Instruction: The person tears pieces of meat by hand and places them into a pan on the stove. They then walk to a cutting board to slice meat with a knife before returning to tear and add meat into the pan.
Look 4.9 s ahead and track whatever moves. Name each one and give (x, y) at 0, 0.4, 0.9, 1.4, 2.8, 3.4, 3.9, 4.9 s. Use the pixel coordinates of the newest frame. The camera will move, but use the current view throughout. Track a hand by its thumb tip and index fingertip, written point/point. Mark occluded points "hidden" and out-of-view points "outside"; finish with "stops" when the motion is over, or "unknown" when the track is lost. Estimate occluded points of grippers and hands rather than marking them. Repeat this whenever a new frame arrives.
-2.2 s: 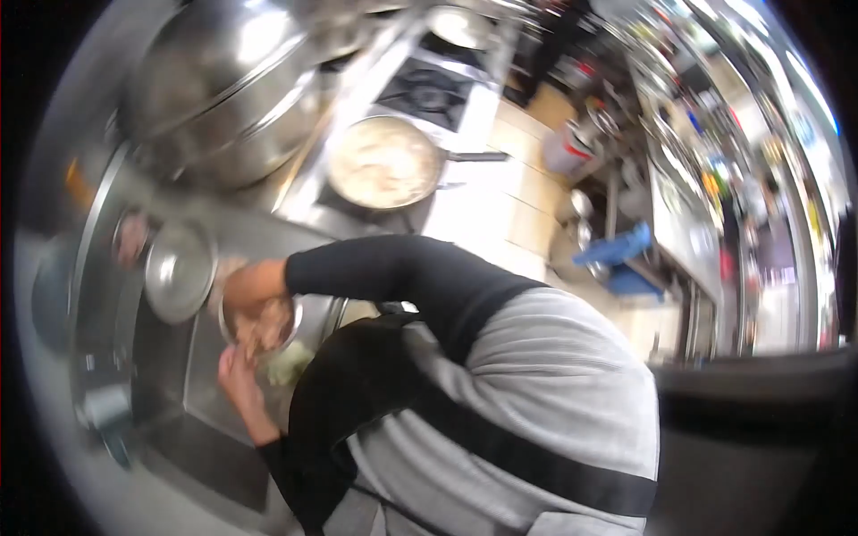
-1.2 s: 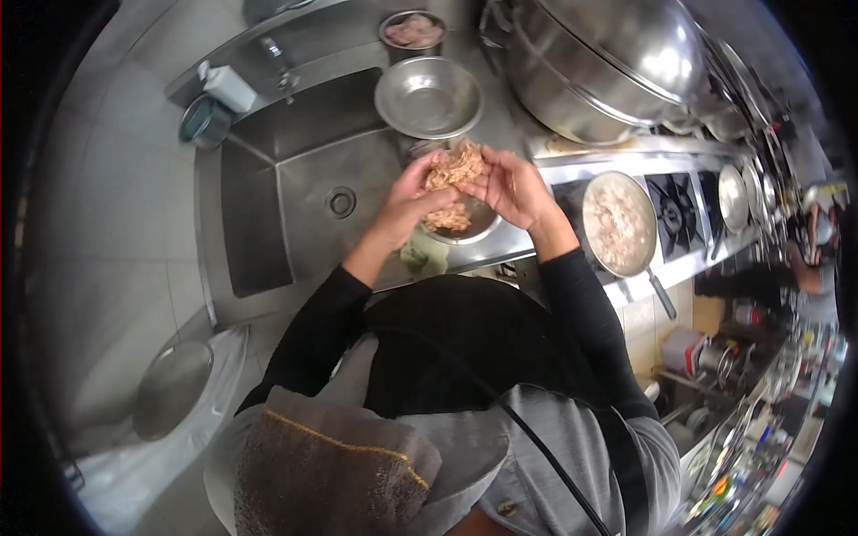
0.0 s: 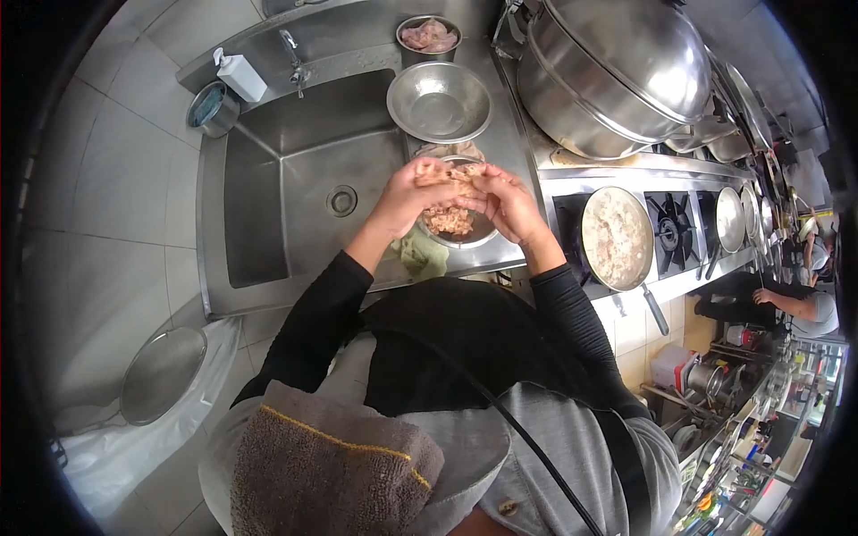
clump of raw marinated meat: (453, 178) (419, 189) (401, 206) (449, 203) (457, 203) (460, 197) (428, 199) (451, 201)
torn piece of raw meat: hidden (481, 183) (602, 230) hidden hidden hidden hidden hidden
left hand: (449, 188)/(448, 171) (419, 168)/(422, 166) (398, 179)/(409, 181) (451, 200)/(459, 188) (456, 192)/(465, 183) (457, 190)/(456, 182) (417, 172)/(430, 175) (447, 200)/(449, 186)
right hand: (474, 180)/(466, 172) (492, 181)/(490, 177) (600, 226)/(601, 232) (645, 232)/(654, 238) (645, 245)/(635, 257) (467, 214)/(473, 172) (517, 199)/(512, 194) (586, 194)/(588, 177)

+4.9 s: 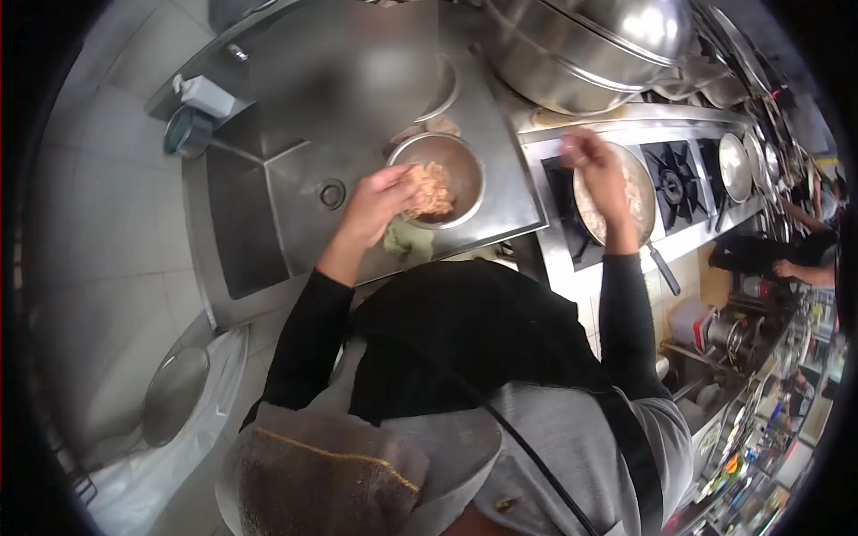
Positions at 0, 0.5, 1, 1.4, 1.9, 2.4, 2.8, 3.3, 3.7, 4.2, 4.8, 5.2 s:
clump of raw marinated meat: hidden hidden hidden hidden (433, 173) (427, 154) (392, 159) (418, 170) (398, 182) (427, 185) (436, 166) (411, 175)
torn piece of raw meat: hidden hidden hidden hidden hidden hidden (455, 147) (449, 166) (531, 207) hidden hidden hidden
left hand: (412, 184)/(414, 168) (360, 180)/(365, 177) (354, 176)/(357, 178) (383, 186)/(383, 182) (390, 187)/(381, 173) (429, 163)/(434, 150) (378, 136)/(395, 141) (428, 173)/(441, 164) (385, 149)/(398, 161) (404, 177)/(416, 157) (424, 164)/(438, 154) (413, 163)/(417, 156)
right hand: (566, 155)/(567, 136) (546, 179)/(543, 200) (616, 150)/(608, 176) (567, 133)/(562, 131) (439, 184)/(438, 177) (439, 165)/(438, 165) (464, 125)/(452, 144) (444, 161)/(438, 155) (549, 169)/(548, 200) (628, 219)/(632, 221) (476, 178)/(470, 153) (438, 176)/(435, 165)

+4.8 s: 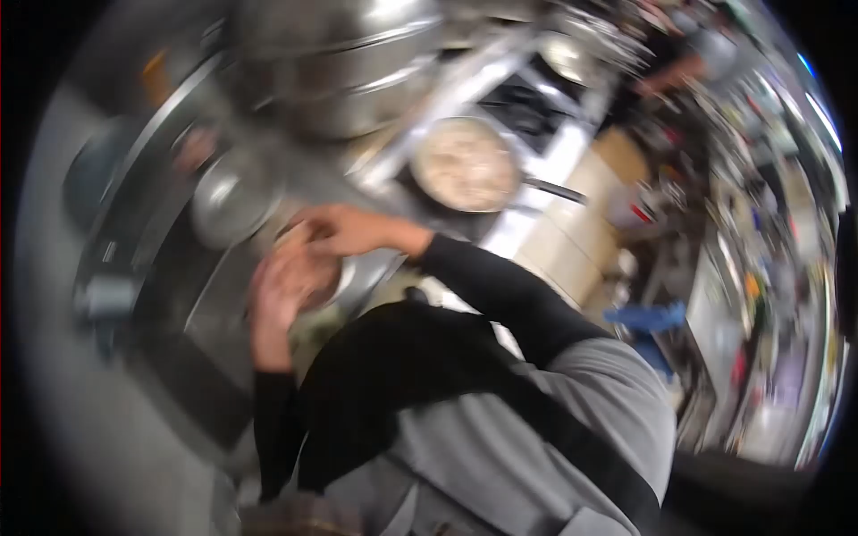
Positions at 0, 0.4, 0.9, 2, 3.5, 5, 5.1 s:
clump of raw marinated meat: (288, 255) (273, 276) (274, 272) (282, 292) (284, 275) (281, 289) (269, 310)
left hand: (276, 260)/(284, 244) (268, 265)/(269, 257) (273, 263)/(268, 257) (268, 277)/(264, 270) (280, 278)/(282, 258) (278, 281)/(266, 272) (264, 290)/(255, 287)
right hand: (315, 246)/(300, 229) (291, 263)/(284, 255) (289, 262)/(289, 256) (302, 245)/(293, 242) (442, 121)/(441, 135) (338, 226)/(335, 228) (374, 198)/(378, 210)

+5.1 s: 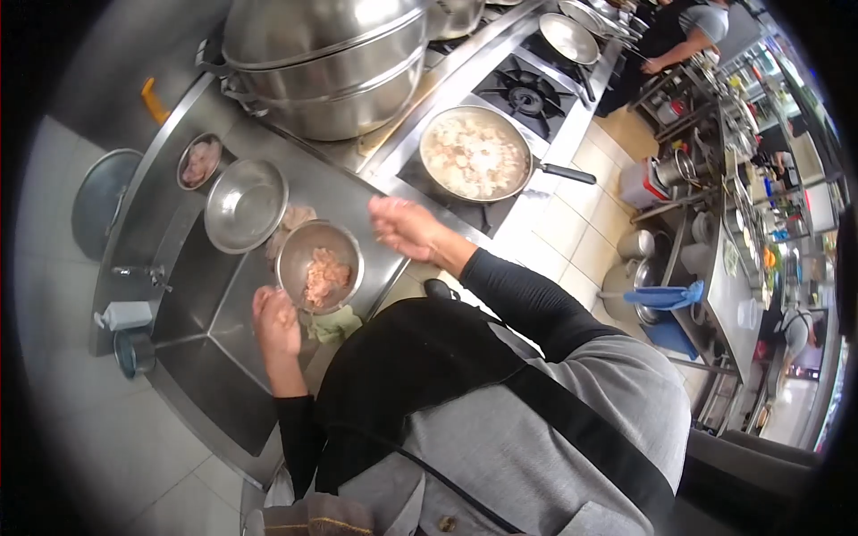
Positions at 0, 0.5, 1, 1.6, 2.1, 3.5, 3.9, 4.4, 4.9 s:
clump of raw marinated meat: (286, 314) (288, 286) (303, 272) (296, 279) (294, 286) (298, 274) (274, 299) (289, 291) (298, 277)
left hand: (279, 295)/(271, 292) (289, 290)/(285, 268) (299, 271)/(300, 261) (291, 273)/(288, 260) (290, 276)/(285, 276) (291, 267)/(300, 264) (246, 284)/(262, 292) (272, 287)/(276, 280) (296, 276)/(293, 261)
right hand: (381, 196)/(386, 208) (487, 147)/(493, 152) (316, 275)/(296, 262) (309, 270)/(296, 265) (314, 269)/(303, 256) (298, 270)/(306, 258) (379, 204)/(383, 207) (485, 108)/(482, 133) (321, 272)/(297, 241)

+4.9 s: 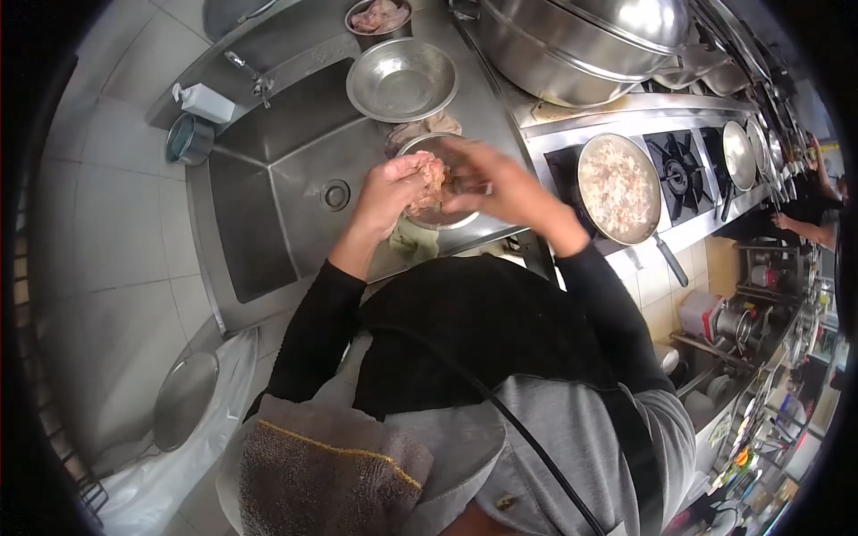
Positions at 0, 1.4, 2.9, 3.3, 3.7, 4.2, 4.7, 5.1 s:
clump of raw marinated meat: hidden hidden (413, 153) (419, 164) (422, 162) (413, 181) (395, 195) (439, 182)
torn piece of raw meat: hidden hidden hidden hidden hidden (472, 155) (544, 199) (599, 186)
left hand: (428, 175)/(432, 160) (389, 181)/(389, 176) (417, 163)/(419, 151) (415, 165)/(420, 157) (413, 164)/(416, 155) (397, 158)/(412, 159) (390, 171)/(396, 174) (438, 177)/(450, 164)
right hand: (465, 191)/(462, 147) (594, 141)/(591, 138) (439, 155)/(436, 145) (432, 170)/(427, 160) (432, 168)/(428, 155) (483, 136)/(479, 146) (545, 165)/(549, 188) (599, 182)/(610, 172)

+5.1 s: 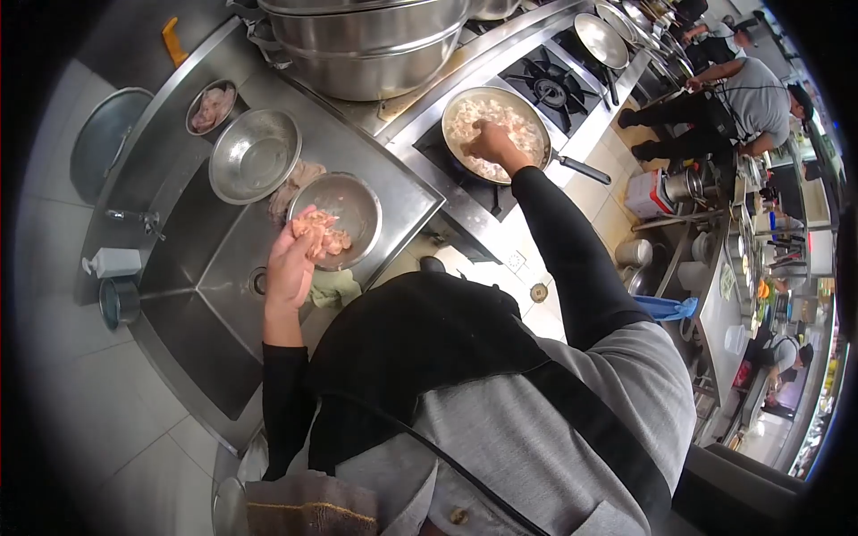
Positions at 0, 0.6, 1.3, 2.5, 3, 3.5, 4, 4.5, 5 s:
clump of raw marinated meat: (314, 232) (309, 230) (293, 229) (294, 217) (290, 223) (295, 237) (293, 257) (298, 238) (315, 225)
left hand: (309, 229)/(316, 211) (310, 234)/(312, 226) (284, 229)/(286, 211) (292, 223)/(293, 207) (278, 218)/(282, 208) (281, 226)/(289, 219) (289, 239)/(283, 243) (296, 234)/(294, 217) (306, 225)/(311, 217)
right hand: (470, 141)/(477, 127) (325, 220)/(315, 216) (315, 226)/(316, 217) (314, 213)/(313, 212) (309, 228)/(311, 214) (317, 202)/(317, 200) (380, 179)/(384, 188) (507, 143)/(517, 136) (350, 198)/(339, 187)

